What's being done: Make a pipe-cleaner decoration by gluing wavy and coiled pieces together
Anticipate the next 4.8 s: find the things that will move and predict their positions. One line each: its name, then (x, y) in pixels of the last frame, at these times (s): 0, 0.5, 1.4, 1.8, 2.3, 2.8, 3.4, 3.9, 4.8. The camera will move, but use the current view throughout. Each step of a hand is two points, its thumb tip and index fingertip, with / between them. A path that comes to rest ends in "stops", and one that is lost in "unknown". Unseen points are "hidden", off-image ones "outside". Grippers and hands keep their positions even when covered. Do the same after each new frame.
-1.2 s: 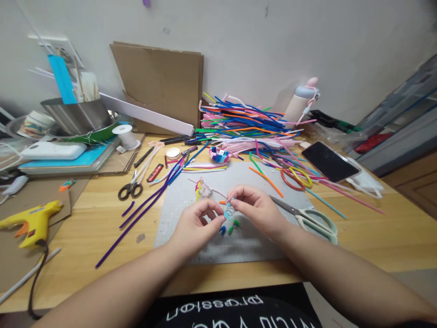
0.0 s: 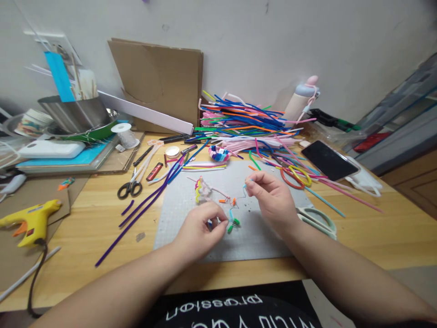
light blue coiled pipe cleaner: (237, 202) (234, 204) (226, 196) (243, 200) hidden hidden hidden hidden (242, 195)
left hand: (225, 223)/(226, 228) (225, 221)/(228, 224) (217, 213)/(218, 210) (215, 215)/(217, 215) (214, 215)/(216, 215) (222, 215)/(220, 208) (222, 209)/(215, 211) (221, 204)/(218, 210) (224, 209)/(219, 211)
right hand: (247, 181)/(248, 184) (239, 186)/(242, 188) (229, 180)/(230, 184) (239, 182)/(242, 185) (223, 204)/(224, 204) (224, 192)/(227, 194) (223, 197)/(225, 196) (220, 207)/(220, 196) (221, 204)/(226, 211)

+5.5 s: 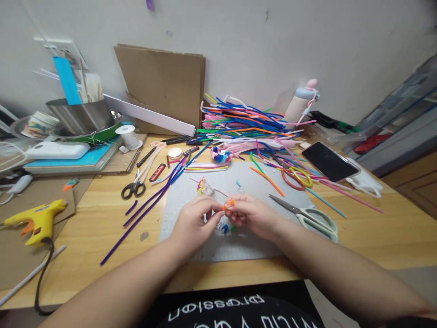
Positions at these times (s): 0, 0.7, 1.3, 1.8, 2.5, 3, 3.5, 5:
light blue coiled pipe cleaner: (240, 187) (240, 187) (240, 187) (240, 187) (240, 187) (240, 187) (242, 193) (231, 189)
orange coiled pipe cleaner: (229, 205) (228, 204) (234, 200) (240, 196) (242, 197) (226, 189) stops
left hand: (222, 211)/(225, 214) (227, 207)/(221, 212) (230, 215)/(224, 217) (229, 220)/(228, 224) (222, 210)/(224, 208) (217, 211)/(220, 210) (216, 213)/(219, 213) (225, 208)/(224, 215)
right hand: (225, 207)/(230, 214) (229, 198)/(229, 205) (240, 189)/(242, 191) (253, 177)/(258, 182) (238, 180)/(240, 186) (247, 182)/(250, 188) (243, 198)/(248, 199) (227, 207)/(224, 207)

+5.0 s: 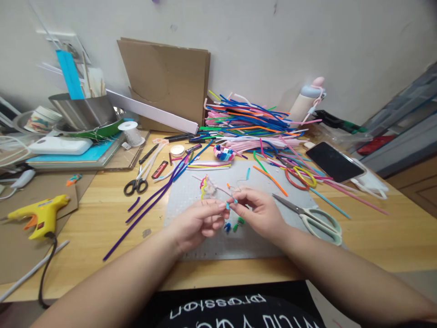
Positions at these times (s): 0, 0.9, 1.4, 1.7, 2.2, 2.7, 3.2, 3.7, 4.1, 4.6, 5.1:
light blue coiled pipe cleaner: (238, 187) (238, 189) (238, 188) (239, 188) (240, 188) (252, 187) (244, 182) stops
green coiled pipe cleaner: (238, 224) (238, 224) (238, 224) (238, 224) (238, 224) (238, 224) (238, 224) (239, 207) (236, 204) (234, 203) (232, 201)
left hand: (230, 206)/(228, 213) (231, 208)/(226, 215) (230, 210)/(226, 213) (229, 210)/(226, 213) (229, 210)/(227, 213) (220, 210)/(222, 209) (218, 215)/(220, 216) (222, 208)/(226, 205) (234, 215)/(231, 211) (233, 209)/(228, 216) (231, 208)/(225, 217)
right hand: (231, 206)/(228, 205) (233, 206)/(230, 206) (234, 207)/(231, 209) (234, 207)/(232, 209) (233, 206)/(231, 208) (250, 196)/(256, 200) (243, 217)/(239, 215) (239, 212)/(237, 211) (236, 199)/(234, 199) (233, 200)/(231, 201) (232, 209)/(230, 209)

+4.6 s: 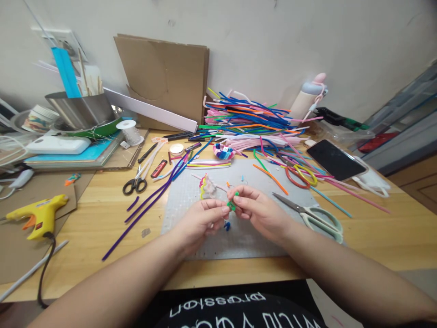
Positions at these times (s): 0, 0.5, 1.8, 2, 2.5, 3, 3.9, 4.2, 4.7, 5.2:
green coiled pipe cleaner: (233, 203) (231, 201) (229, 203) (231, 209) (232, 211) (232, 213) (247, 199) (245, 202) (261, 196) (256, 188)
left hand: (232, 209)/(227, 216) (230, 207)/(224, 216) (231, 207)/(223, 213) (233, 211)/(226, 216) (235, 213)/(230, 214) (234, 214)/(228, 217) (232, 215)/(224, 216) (237, 218)/(228, 219) (229, 211)/(228, 213) (217, 216)/(217, 215)
right hand: (233, 199)/(231, 200) (231, 209)/(230, 208) (237, 204)/(232, 197) (234, 205)/(234, 208) (234, 207)/(233, 211) (233, 208)/(234, 212) (262, 184)/(265, 190) (254, 188)/(257, 192) (257, 181)/(261, 185) (248, 183)/(253, 191)

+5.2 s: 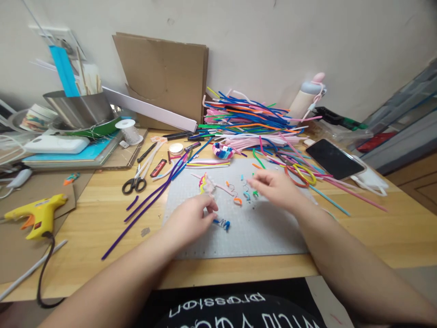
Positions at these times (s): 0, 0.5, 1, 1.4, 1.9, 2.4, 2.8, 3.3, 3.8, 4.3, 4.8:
dark blue coiled pipe cleaner: (223, 223) (223, 218) (230, 199) (229, 201) (229, 201) (229, 201) (228, 203) (232, 204) (242, 197) (247, 193) (237, 191)
left hand: (216, 215)/(217, 214) (219, 218)/(223, 216) (229, 205)/(222, 209) (229, 205)/(223, 210) (230, 206)/(224, 209) (226, 208)/(224, 211) (227, 206)/(222, 210) (230, 212)/(223, 215) (228, 215)/(225, 219) (228, 215)/(225, 219) (233, 212)/(223, 214)
right hand: (248, 182)/(252, 190) (225, 223)/(224, 223) (227, 205)/(233, 198) (226, 210)/(225, 203) (225, 211)/(229, 205) (225, 211)/(231, 207) (227, 210)/(225, 198) (234, 204)/(236, 206) (248, 187)/(254, 192) (258, 179)/(262, 182) (234, 201)/(229, 187)

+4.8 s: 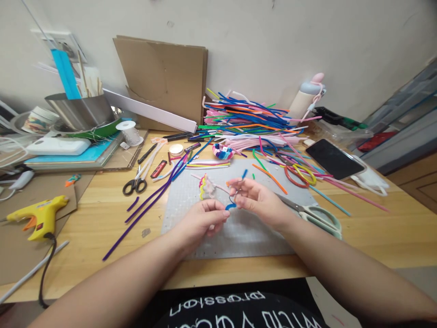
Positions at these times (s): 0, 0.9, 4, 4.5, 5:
dark blue coiled pipe cleaner: (236, 192) (228, 190) (236, 187) (251, 206) hidden
pink stem with yellow and pink coils: (208, 188) (208, 188) (208, 188) (208, 187) (217, 192)
right hand: (234, 201)/(229, 188) (225, 207)/(229, 208) (238, 204)/(234, 198) (241, 189)/(240, 191) (232, 197)/(231, 198)

